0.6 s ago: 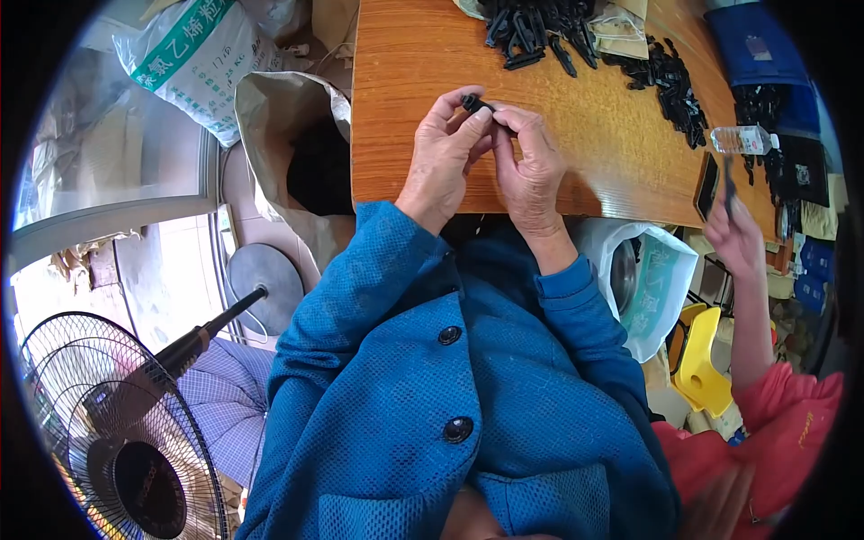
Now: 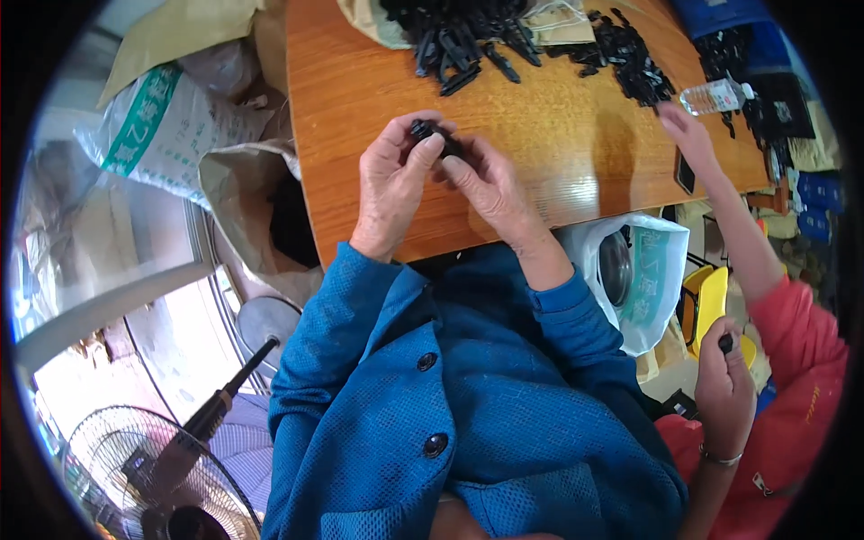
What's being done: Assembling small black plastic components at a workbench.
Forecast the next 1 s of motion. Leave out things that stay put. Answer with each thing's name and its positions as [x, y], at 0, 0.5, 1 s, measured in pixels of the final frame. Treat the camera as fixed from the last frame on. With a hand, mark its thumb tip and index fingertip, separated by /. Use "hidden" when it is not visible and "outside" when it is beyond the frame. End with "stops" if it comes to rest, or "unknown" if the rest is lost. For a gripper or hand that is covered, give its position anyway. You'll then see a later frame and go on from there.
black plastic clip assembly: [437, 139] [470, 119] hidden
left hand: [438, 137]/[439, 118] [470, 100]/[473, 94] [443, 93]/[440, 83]
right hand: [445, 159]/[442, 146] [489, 145]/[485, 139] [576, 77]/[587, 76]

